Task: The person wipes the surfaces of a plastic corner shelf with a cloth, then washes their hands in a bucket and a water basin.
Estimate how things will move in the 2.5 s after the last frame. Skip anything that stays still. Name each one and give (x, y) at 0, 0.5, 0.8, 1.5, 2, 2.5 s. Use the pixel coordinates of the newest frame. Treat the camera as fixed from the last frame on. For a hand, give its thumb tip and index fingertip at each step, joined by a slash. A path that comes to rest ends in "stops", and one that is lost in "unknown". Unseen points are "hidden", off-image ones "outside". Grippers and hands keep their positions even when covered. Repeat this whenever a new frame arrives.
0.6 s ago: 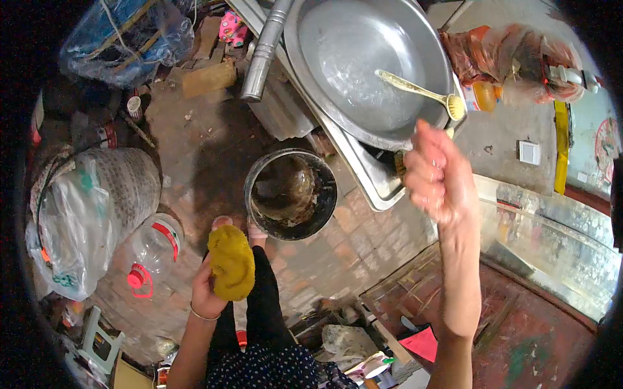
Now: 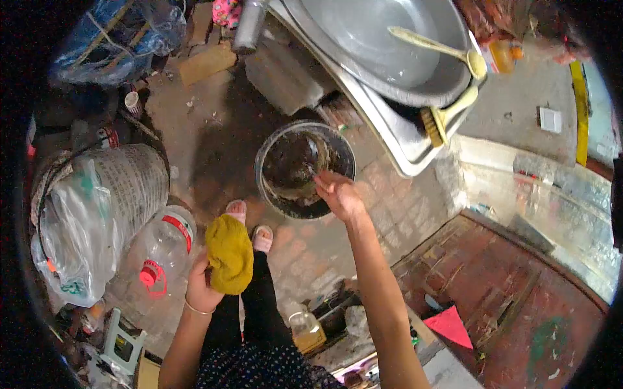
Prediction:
yellow cloth: (230, 254) (267, 261) (297, 268) (298, 274) (286, 268) (273, 262)
left hand: (209, 253)/(221, 239) (246, 259)/(259, 239) (277, 265)/(289, 245) (280, 279)/(292, 253) unknown
right hand: (328, 180)/(322, 170) (346, 183)/(332, 184) (361, 188)/(339, 190) (382, 194)/(347, 186) (388, 220)/(363, 193) (354, 234)/(369, 193)

